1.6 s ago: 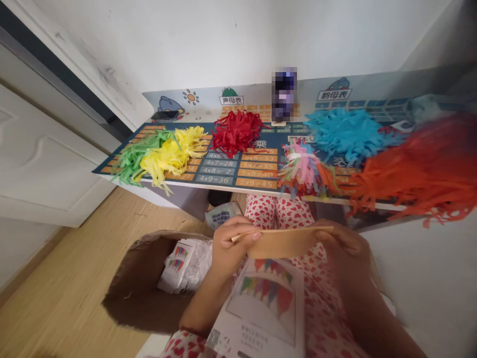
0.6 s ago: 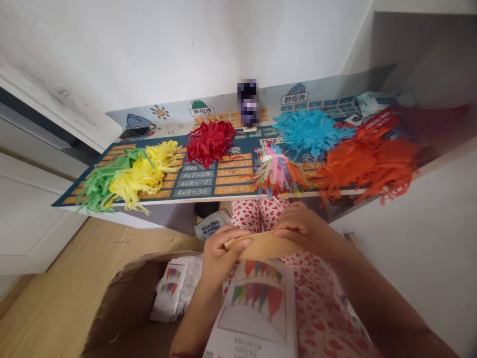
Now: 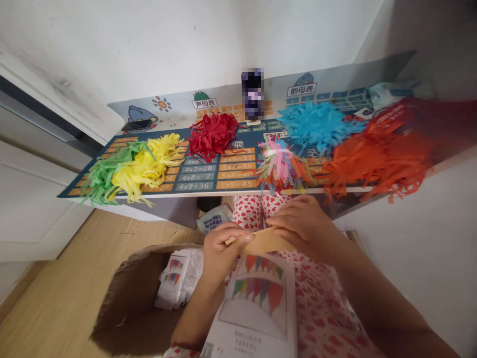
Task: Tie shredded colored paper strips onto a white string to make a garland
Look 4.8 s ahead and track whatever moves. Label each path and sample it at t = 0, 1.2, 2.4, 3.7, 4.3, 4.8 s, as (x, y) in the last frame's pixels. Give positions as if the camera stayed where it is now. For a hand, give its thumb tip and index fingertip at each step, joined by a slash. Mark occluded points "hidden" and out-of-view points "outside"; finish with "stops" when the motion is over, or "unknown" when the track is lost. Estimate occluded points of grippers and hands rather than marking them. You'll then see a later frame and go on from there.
brown paper envelope: (265, 242) (259, 244) (263, 242) (252, 242) (246, 240) (244, 239)
left hand: (252, 235)/(252, 236) (251, 235)/(253, 235) (228, 233)/(239, 233) (234, 239)/(235, 237) (217, 233)/(217, 232) (214, 236)/(214, 234)
right hand: (272, 229)/(270, 230) (260, 230)/(261, 236) (275, 228)/(277, 231) (256, 227)/(260, 233) (257, 219)/(257, 217) (262, 212)/(262, 215)

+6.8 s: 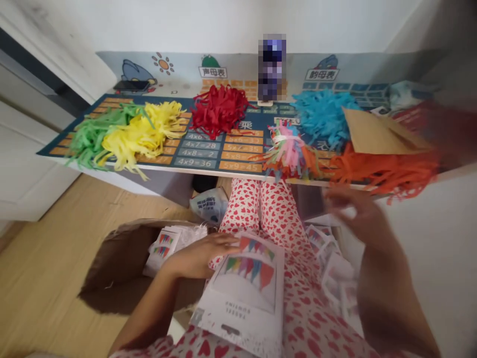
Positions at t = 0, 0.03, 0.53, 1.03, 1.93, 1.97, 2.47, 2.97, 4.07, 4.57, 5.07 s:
white tassel bunting package: (244, 288) (245, 287) (238, 216) (195, 186) (220, 159) (221, 156) (218, 152) (213, 154) (245, 189) (261, 238) (243, 213)
multicolored paper tassel bundle: (288, 152) (288, 152) (288, 152) (288, 152) (283, 139) (274, 145) (259, 175) (280, 182) hidden hidden hidden
left hand: (223, 276)/(245, 251) (224, 275)/(247, 256) (217, 207)/(221, 203) (196, 191)/(214, 177) (237, 180)/(230, 164) (238, 179)/(232, 163) (239, 172)/(232, 157) (234, 174)/(235, 163) (215, 175)/(215, 180) (231, 234)/(239, 223) (223, 224)/(224, 210)
right hand: (313, 233)/(302, 215) (313, 233)/(302, 215) (260, 233)/(253, 219) (200, 247)/(206, 185) (286, 151)/(277, 126) (280, 160)/(269, 139) (262, 192)/(250, 181) (241, 177)/(238, 172) unknown

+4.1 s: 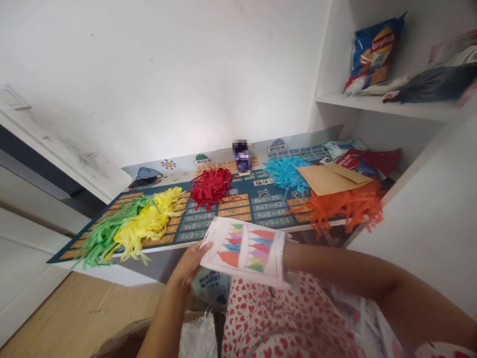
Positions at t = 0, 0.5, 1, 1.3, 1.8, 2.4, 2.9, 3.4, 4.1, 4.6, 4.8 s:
white tassel bunting package: (244, 251) (273, 305) (251, 279) (256, 269) (272, 284) (270, 278) stops
multicolored paper tassel bundle: hidden hidden hidden (276, 245) (263, 258) (260, 255) (260, 257) (258, 259) (259, 269) (259, 261) (259, 263)
left hand: (216, 244)/(217, 248) (241, 308)/(249, 293) (232, 298)/(231, 281) (242, 297)/(242, 277) (246, 249)/(248, 238) (250, 244)/(253, 243) (244, 246)/(249, 246) (261, 243)/(251, 260) (256, 257)/(253, 268) (254, 246)/(261, 245) (254, 247)/(258, 254)

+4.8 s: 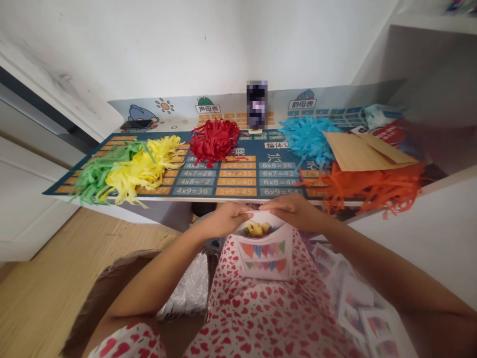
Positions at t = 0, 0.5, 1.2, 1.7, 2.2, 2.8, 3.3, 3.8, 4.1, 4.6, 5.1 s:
white tassel bunting package: (263, 247) (262, 250) (260, 259) (258, 262) (258, 263) (260, 268) (259, 266) (257, 269) (259, 270) (257, 271) (260, 259)
multicolored paper tassel bundle: (257, 230) (255, 233) (254, 244) (256, 255) (255, 259) (255, 266) (253, 263) (251, 267) (252, 267) (253, 268) (256, 251)
left hand: (254, 214)/(257, 220) (256, 215)/(242, 229) (248, 234)/(249, 240) (249, 256)/(251, 244) (246, 252)/(251, 249) (252, 257)/(253, 258) (243, 253)/(252, 249) (243, 255)/(252, 259) (252, 269)/(255, 260) (250, 257)/(255, 259) (251, 254)/(259, 247)
right hand: (272, 209)/(259, 209) (270, 216)/(258, 217) (268, 227)/(289, 235) (270, 239)/(272, 247) (268, 243)/(273, 253) (271, 250)/(266, 253) (273, 248)/(258, 248) (274, 254)/(252, 260) (273, 256)/(252, 263) (273, 253)/(252, 250) (271, 240)/(264, 224)

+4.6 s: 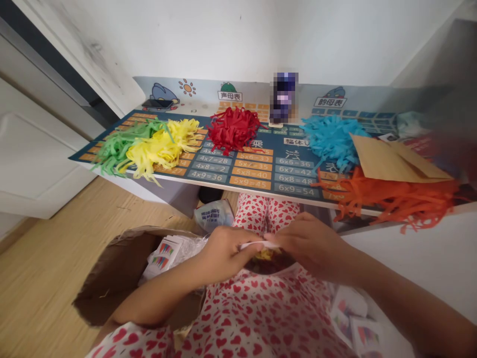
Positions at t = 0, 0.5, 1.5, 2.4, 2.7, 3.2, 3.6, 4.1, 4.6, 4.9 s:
white tassel bunting package: (268, 260) (271, 249) (278, 254) (269, 262) (272, 263) (281, 264) (273, 257) (269, 248) (271, 249) (276, 248)
multicolored paper tassel bundle: (265, 257) (267, 241) hidden hidden hidden hidden hidden (271, 235) (272, 232) (273, 230)
left hand: (263, 246)/(266, 248) (263, 243)/(270, 238) (267, 241)/(266, 234) (257, 251)/(265, 245) (254, 249)/(258, 247) (237, 254)/(260, 235) unknown
right hand: (286, 245)/(264, 240) (284, 233)/(278, 217) (290, 233)/(282, 233) (289, 247)/(279, 255) (290, 253)/(278, 255) (312, 257)/(305, 228) (292, 259)/(294, 235) (282, 249)/(293, 222) (291, 245)/(301, 235) (296, 242)/(304, 237)

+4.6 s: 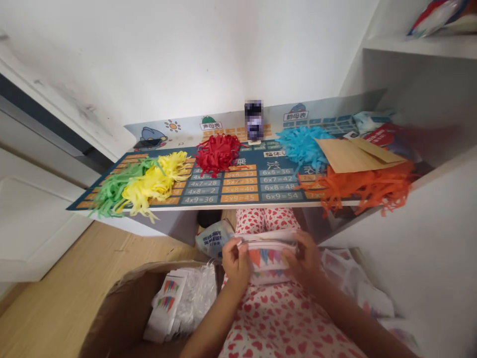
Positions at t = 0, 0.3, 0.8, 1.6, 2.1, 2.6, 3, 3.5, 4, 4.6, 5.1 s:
white tassel bunting package: (267, 258) (270, 255) (270, 259) (267, 259) (265, 261) (264, 265) (265, 262) (273, 255) (280, 256) stops
left hand: (242, 247)/(237, 242) (238, 239)/(241, 243) (246, 243)/(250, 238) (248, 242)/(251, 238) (245, 252)/(251, 244) (246, 258)/(250, 256) (249, 253)/(251, 253) (269, 241)/(257, 240) (276, 240)/(278, 225) (289, 241)/(306, 235) (288, 241)/(312, 237)
right hand: (285, 250)/(290, 238) (287, 245)/(293, 239) (290, 243)/(284, 240) (285, 239)/(280, 234) (284, 242)/(273, 238) (280, 250)/(267, 247) (272, 248)/(266, 251) (280, 254)/(285, 229) (284, 250)/(283, 240) (282, 251)/(281, 238) (280, 251)/(279, 242)

